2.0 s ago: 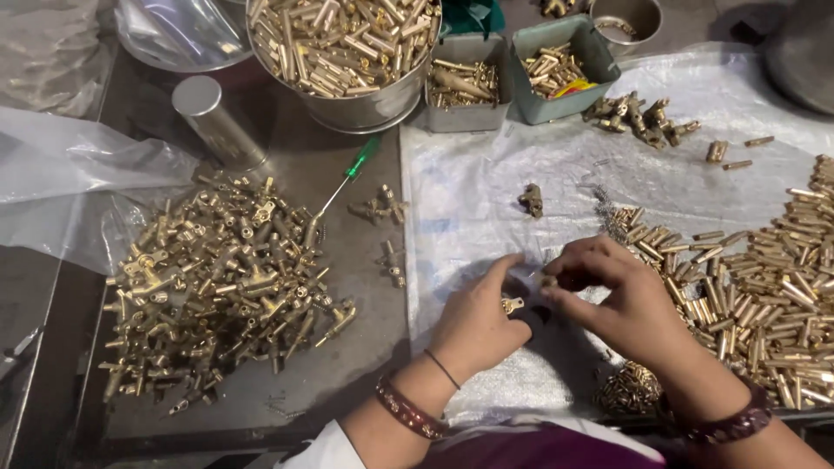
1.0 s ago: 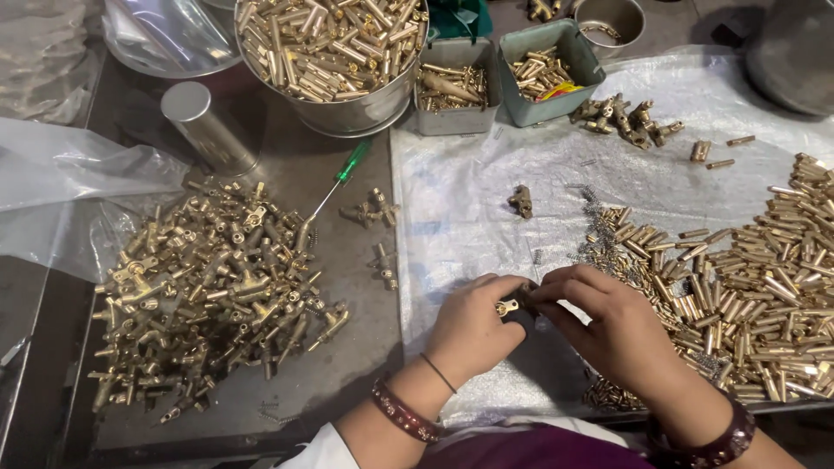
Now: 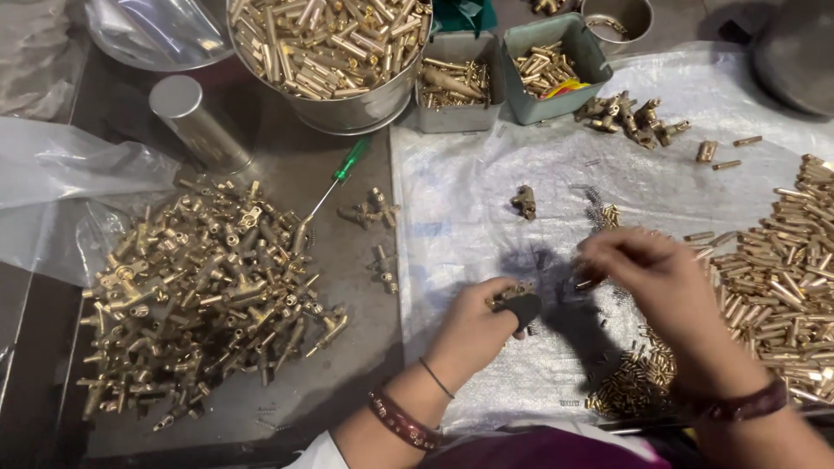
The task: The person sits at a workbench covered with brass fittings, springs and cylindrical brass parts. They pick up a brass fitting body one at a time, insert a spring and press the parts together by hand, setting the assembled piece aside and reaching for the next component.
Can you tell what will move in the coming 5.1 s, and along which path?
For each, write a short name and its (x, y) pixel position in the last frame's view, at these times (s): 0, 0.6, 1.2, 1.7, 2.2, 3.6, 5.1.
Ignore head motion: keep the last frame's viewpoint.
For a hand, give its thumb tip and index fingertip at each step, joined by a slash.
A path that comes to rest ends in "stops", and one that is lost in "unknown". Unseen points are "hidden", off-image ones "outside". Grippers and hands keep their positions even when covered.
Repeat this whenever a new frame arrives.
brass valve fitting: (511, 297) (515, 314) (533, 332) (501, 301) (510, 296) (482, 293) (507, 312)
left hand: (528, 307)/(532, 296) (518, 331)/(534, 302) (548, 325)/(557, 332) (496, 260)/(519, 295) (496, 267)/(516, 274) (469, 261)/(488, 259) (521, 314)/(527, 291)
right hand: (596, 257)/(585, 248) (551, 306)/(539, 286) (570, 340)/(556, 312) (617, 375)/(606, 347) (554, 290)/(550, 272) (500, 285)/(502, 271) (542, 277)/(541, 260)

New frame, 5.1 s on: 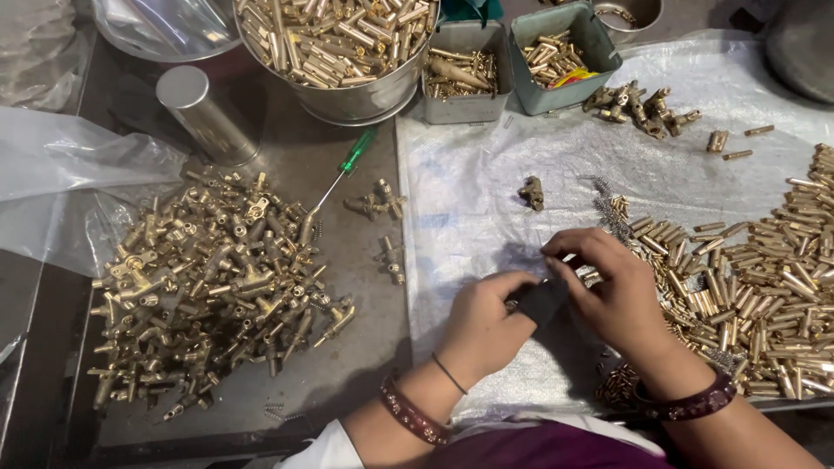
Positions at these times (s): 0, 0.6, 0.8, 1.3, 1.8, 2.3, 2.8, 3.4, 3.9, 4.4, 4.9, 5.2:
brass valve fitting: (517, 302) (478, 274) (479, 275) (482, 278) (485, 279) (488, 280) (494, 284) (499, 286) stops
left hand: (532, 305)/(538, 281) (467, 242)/(489, 247) (469, 242)/(493, 247) (471, 237)/(495, 248) (476, 246)/(501, 253) (483, 250)/(506, 257) (491, 253)/(513, 263) (496, 252)/(517, 263) (499, 258)/(521, 265) (500, 265)/(516, 264) (499, 256)/(517, 262) (496, 266)/(515, 262)
right hand: (554, 266)/(553, 249) (526, 329)/(520, 315) (529, 333)/(518, 316) (531, 337)/(517, 316) (528, 334)/(516, 315) (526, 329)/(520, 314) (530, 297)/(527, 281) (524, 298)/(522, 281) (530, 292)/(528, 274) (523, 301)/(522, 282) (531, 290)/(534, 275) (533, 291)/(538, 271)

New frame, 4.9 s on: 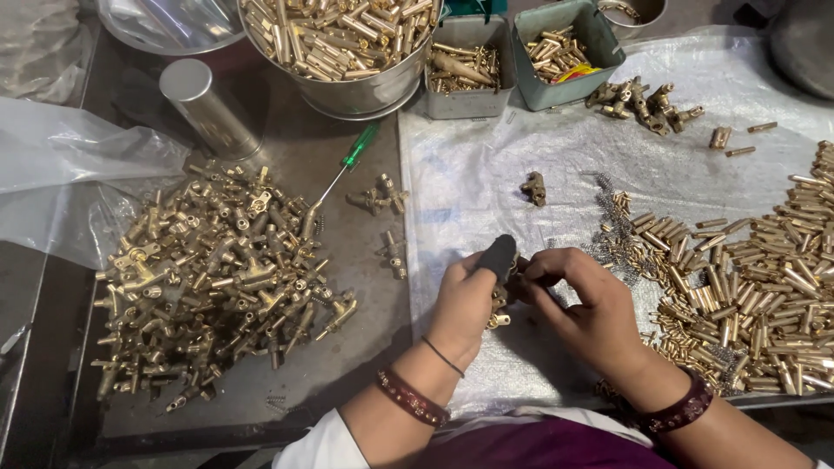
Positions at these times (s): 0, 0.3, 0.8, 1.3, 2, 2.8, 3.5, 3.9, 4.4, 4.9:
brass valve fitting: (504, 289) (505, 290) (505, 295) (513, 290) hidden hidden hidden hidden (248, 403) (248, 403)
brass valve fitting: (533, 189) (533, 189) (533, 189) (533, 189) (512, 259) (523, 279) (531, 319) (312, 284) (478, 264) (554, 315)
left hand: (502, 254)/(519, 260) (498, 263)/(517, 260) (507, 264)/(522, 265) (506, 252)/(528, 256) (526, 277)/(523, 244) (530, 298)/(542, 274) (554, 343)/(559, 316) (315, 313)/(328, 256) (489, 302)/(505, 263) (542, 341)/(557, 310)
right hand: (534, 289)/(537, 273) (535, 289)/(541, 269) (531, 293)/(539, 271) (553, 262)/(554, 247) (580, 222)/(585, 205) (599, 300)/(590, 279) (572, 339)/(576, 321) (621, 287)/(604, 262) (617, 273)/(614, 250) (580, 296)/(575, 288)

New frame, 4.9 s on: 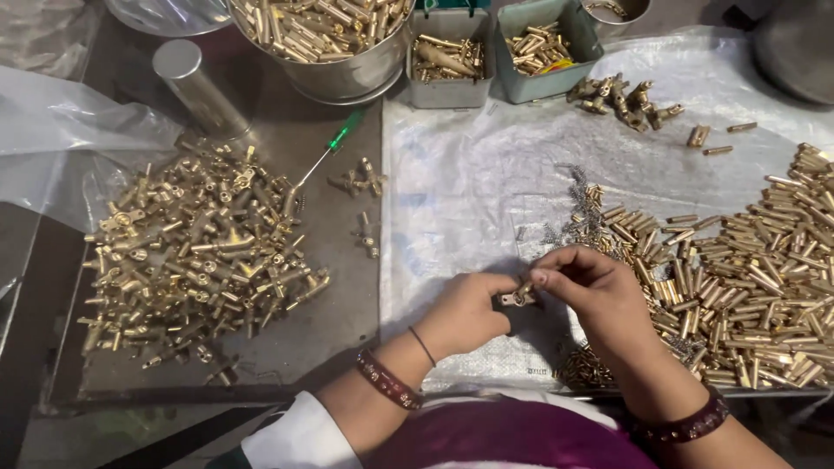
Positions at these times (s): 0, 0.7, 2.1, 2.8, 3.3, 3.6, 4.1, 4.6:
brass valve fitting: (517, 296) (517, 307) (495, 292) (490, 292) (482, 280) (486, 285) (481, 282) (474, 281)
bunch of brass fittings: (624, 102) (624, 102) (624, 102) (624, 102) (621, 102) (606, 103) (556, 138) (505, 191)
left hand: (505, 320)/(523, 291) (528, 298)/(529, 315) (487, 277)/(509, 277) (489, 275)/(509, 272) (489, 262)/(501, 283) (498, 267)/(503, 288) (495, 265)/(501, 286) (479, 273)/(501, 269)
right hand: (543, 278)/(540, 270) (545, 306)/(537, 284) (513, 288)/(513, 276) (506, 293)/(508, 278) (625, 103)/(669, 69) (578, 123)/(601, 95) (532, 164)/(547, 133) (556, 196)/(559, 175)

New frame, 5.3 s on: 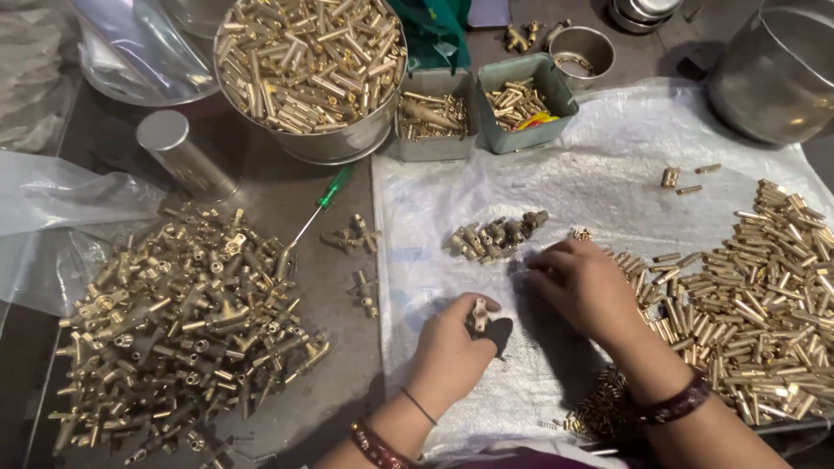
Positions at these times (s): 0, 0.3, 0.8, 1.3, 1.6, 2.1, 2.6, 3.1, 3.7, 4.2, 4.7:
brass valve fitting: (480, 315) (501, 338) (505, 331) (500, 330) (519, 374) (509, 331) (506, 330) (504, 338) (483, 328) stops
left hand: (502, 334)/(498, 318) (502, 360)/(504, 335) (502, 355)/(508, 319) (499, 353)/(514, 334) (509, 396)/(522, 390) (503, 359)/(517, 336) (499, 359)/(518, 339) (506, 369)/(516, 358) (487, 313)/(502, 329) (489, 307)/(500, 331) (484, 304)/(498, 324)
right hand: (531, 276)/(534, 259) (528, 282)/(533, 265) (540, 327)/(535, 314) (597, 264)/(600, 244) (606, 273)/(610, 254) (538, 324)/(533, 311) (550, 330)/(533, 293) (525, 338)/(517, 325) (582, 346)/(580, 326) (523, 340)/(521, 322) (504, 344)/(506, 316)

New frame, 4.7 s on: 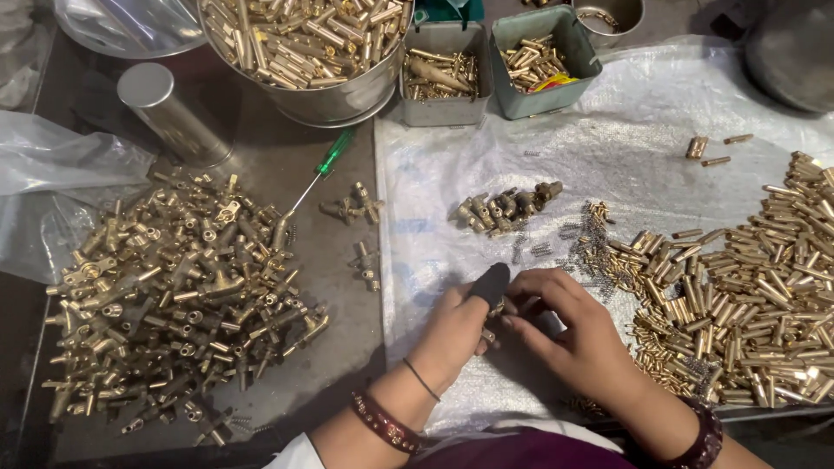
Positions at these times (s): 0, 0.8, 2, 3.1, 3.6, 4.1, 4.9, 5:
brass valve fitting: (495, 313) (515, 309) (463, 290) (492, 326) (486, 313) hidden hidden hidden
brass valve fitting: (546, 191) (546, 191) (546, 191) (546, 191) (549, 197) (476, 291) (497, 307) (492, 306)
left hand: (493, 283)/(508, 305) (514, 332)/(511, 301) (457, 257)/(479, 282) (486, 300)/(496, 312) (487, 287)/(503, 309) (495, 301)/(506, 289) (498, 328)/(517, 295) (499, 323)/(515, 305)
right hand: (514, 325)/(517, 296) (542, 322)/(537, 294) (523, 352)/(511, 324) (519, 327)/(522, 313) (561, 214)/(546, 184) (535, 237)/(530, 226) (515, 306)/(521, 293) (511, 313)/(514, 302)

